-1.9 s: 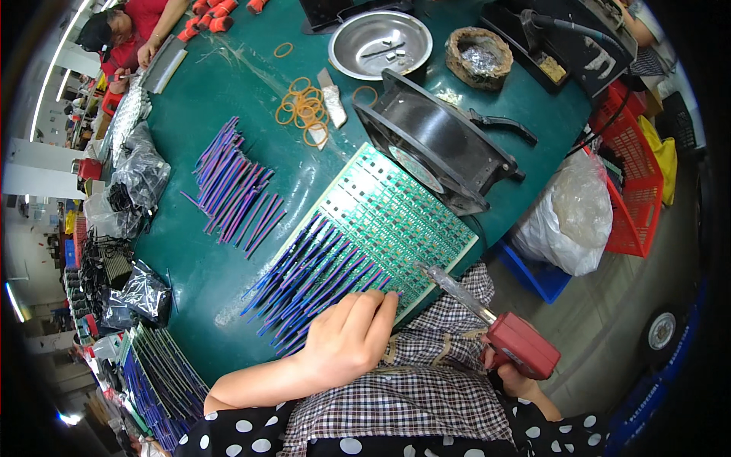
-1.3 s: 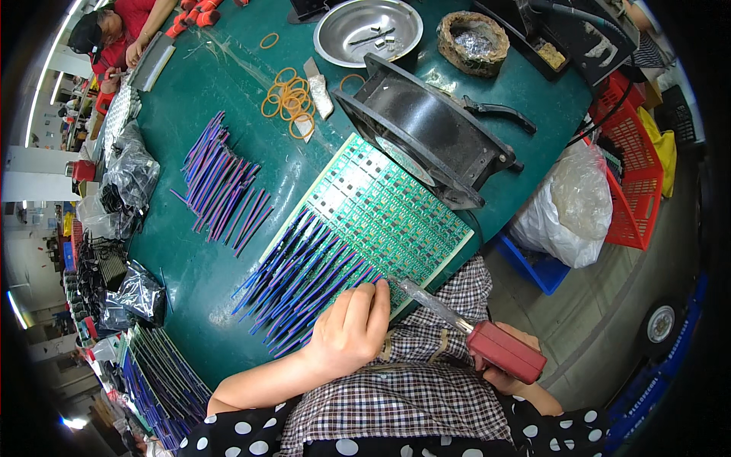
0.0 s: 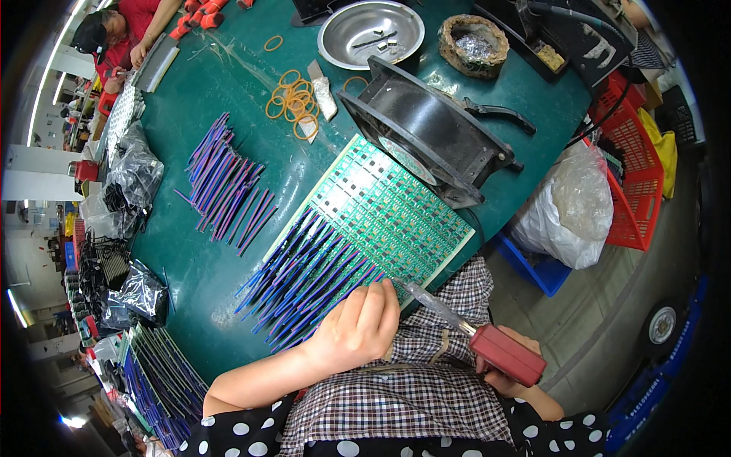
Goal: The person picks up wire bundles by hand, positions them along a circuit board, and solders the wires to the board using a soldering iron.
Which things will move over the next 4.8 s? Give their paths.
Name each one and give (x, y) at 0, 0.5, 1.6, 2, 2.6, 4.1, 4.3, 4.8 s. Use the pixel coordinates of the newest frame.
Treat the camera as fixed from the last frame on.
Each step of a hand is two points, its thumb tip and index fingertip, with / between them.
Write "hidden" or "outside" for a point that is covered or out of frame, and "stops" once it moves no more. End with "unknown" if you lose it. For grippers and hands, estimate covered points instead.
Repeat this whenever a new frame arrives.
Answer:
red soldering gun: (500, 351) (520, 342) (528, 344) (515, 351) (500, 350) (506, 354) (505, 354) (500, 355)
blue-purple ribbon wire: (258, 231) (258, 231) (364, 316) stops
left hand: (375, 299)/(384, 281) (383, 305)/(389, 282) (390, 311)/(399, 293) (378, 303)/(387, 285) (381, 304)/(388, 286) (383, 305)/(387, 286) (382, 311)/(388, 288) (383, 316)/(393, 289)
right hand: (470, 383)/(485, 334) (486, 377)/(491, 331) (501, 374)/(506, 325) (487, 381)/(497, 331) (477, 374)/(481, 343) (470, 382)/(496, 335) (470, 381)/(496, 335) (477, 380)/(482, 352)

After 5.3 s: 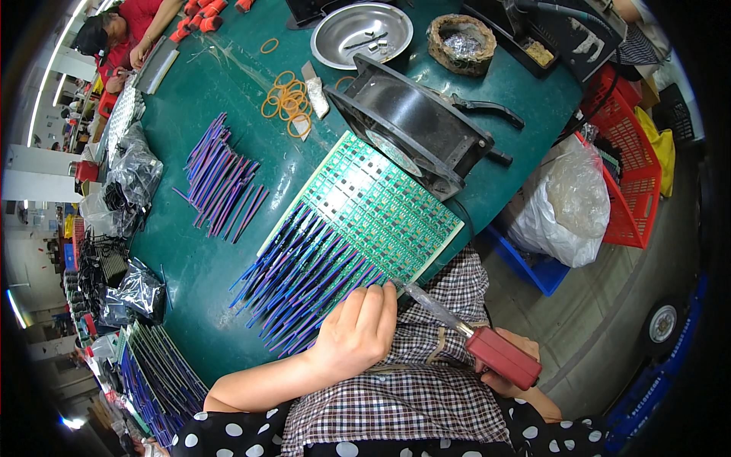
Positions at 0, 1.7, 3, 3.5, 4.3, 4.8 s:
red soldering gun: (497, 354) (516, 343) (505, 351) stops
blue-purple ribbon wire: (251, 216) (314, 283) (361, 317) stops
left hand: (377, 312)/(387, 281) (331, 270)/(338, 264) (378, 307)/(387, 285) stops
right hand: (465, 382)/(484, 335) (478, 372)/(490, 334) (475, 381)/(487, 335) (479, 377)/(483, 349) (478, 383)/(484, 345) (469, 384)/(488, 340)

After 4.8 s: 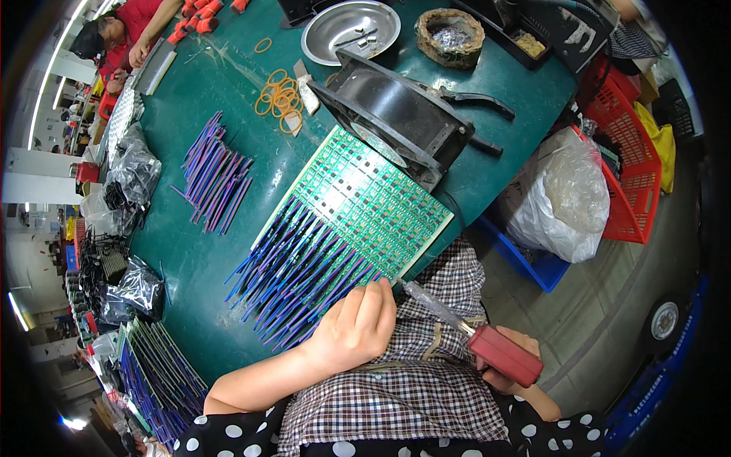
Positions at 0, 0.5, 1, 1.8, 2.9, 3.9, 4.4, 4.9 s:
red soldering gun: (499, 352) (512, 348) (519, 340) (512, 303) (502, 290) (501, 286) (500, 289) (492, 289)
green circuit board panel: (349, 217) (349, 217) (348, 219) (342, 239) stops
blue-purple ribbon wire: hidden hidden hidden hidden hidden (255, 206) (249, 217) (237, 210)
left hand: (373, 300)/(382, 281) (375, 301)/(385, 282) (319, 313)/(300, 266) (241, 302)/(240, 288) (205, 202)/(207, 198) (244, 234)/(238, 225) (255, 217)/(251, 210) (246, 209)/(250, 196)
right hand: (465, 381)/(483, 335) (477, 381)/(493, 329) (489, 365)/(503, 317) (487, 341)/(489, 294) (476, 331)/(478, 280) (477, 329)/(479, 277) (476, 329)/(475, 279) (467, 334)/(468, 279)

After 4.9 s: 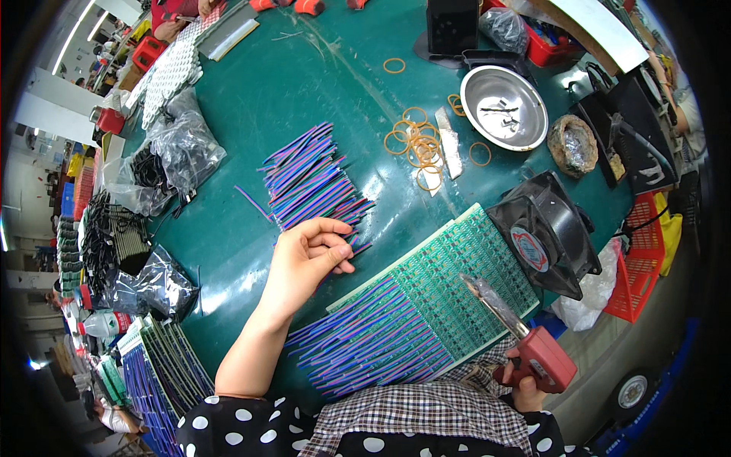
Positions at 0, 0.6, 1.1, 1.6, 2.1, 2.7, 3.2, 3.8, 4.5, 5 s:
red soldering gun: (543, 355) (541, 357) (534, 353) (515, 349) (513, 350) (513, 351) (506, 353) (513, 357) (524, 351) (530, 348)
blue-purple ribbon wire: (332, 243) (352, 263) (377, 281) stops
left hand: (347, 247)/(349, 231) (361, 262)/(364, 250) (392, 280)/(403, 262) (394, 284)/(403, 265) (393, 283)/(405, 263) (395, 283)/(406, 264) (394, 283)/(405, 264) (397, 283)/(402, 267) (354, 254)/(355, 243) (343, 226)/(340, 217)
right hand: (524, 388)/(520, 343) (523, 387)/(523, 342) (507, 381)/(515, 327) (479, 377)/(499, 325) (474, 378)/(495, 329) (475, 380)/(497, 329) (471, 380)/(494, 331) (478, 387)/(500, 335) (491, 382)/(513, 327) (509, 379)/(508, 329)

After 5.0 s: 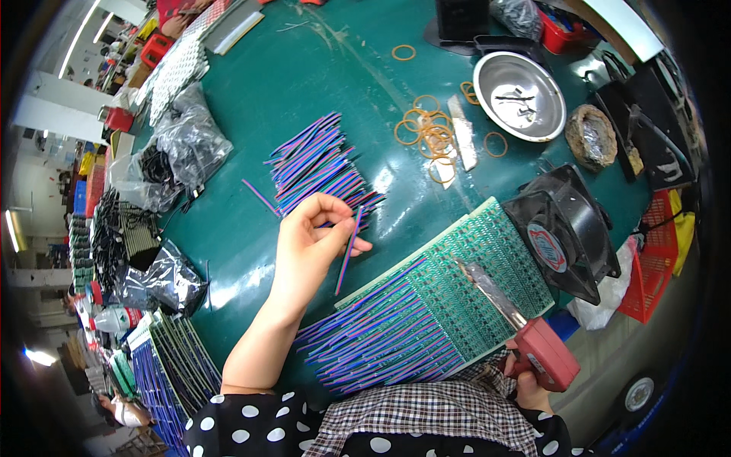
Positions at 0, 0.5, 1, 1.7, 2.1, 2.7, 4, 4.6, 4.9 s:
red soldering gun: (543, 350) (542, 349) (533, 356) (518, 357) (521, 360) (513, 362) (518, 355) (521, 358) (514, 355)
blue-purple ribbon wire: (349, 249) (389, 264) (396, 282) stops
left hand: (352, 220)/(348, 212) (396, 254)/(403, 243) (412, 284)/(421, 267) (410, 284)/(421, 267) (407, 286)/(419, 267) (407, 287)/(421, 268) (411, 289)/(418, 270) (410, 288)/(421, 268) (407, 289)/(423, 267)
right hand: (519, 382)/(521, 328) (521, 380)/(523, 328) (494, 379)/(520, 330) (480, 383)/(506, 334) stops

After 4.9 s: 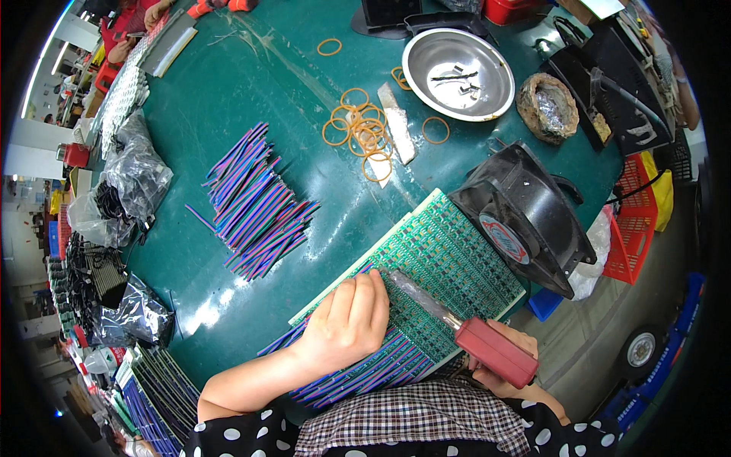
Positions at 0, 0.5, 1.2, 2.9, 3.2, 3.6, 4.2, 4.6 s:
red soldering gun: (490, 348) (492, 348) (510, 338) (517, 341) (516, 342) (513, 349) (503, 353) (495, 358)
blue-purple ribbon wire: hidden hidden hidden (288, 283) (283, 273) (352, 305) stops
left hand: (361, 296)/(373, 272) (363, 294)/(373, 271) (368, 303)/(375, 276) (292, 302)/(293, 285) (295, 279)/(299, 269) (367, 299)/(377, 285) (370, 300)/(379, 279) (368, 301)/(378, 278)
right hand: (456, 383)/(478, 326) (460, 381)/(478, 326) (480, 371)/(495, 315) (496, 376)/(495, 317) (487, 375)/(495, 318) (480, 378)/(495, 321) (477, 381)/(480, 345) (458, 387)/(480, 336)

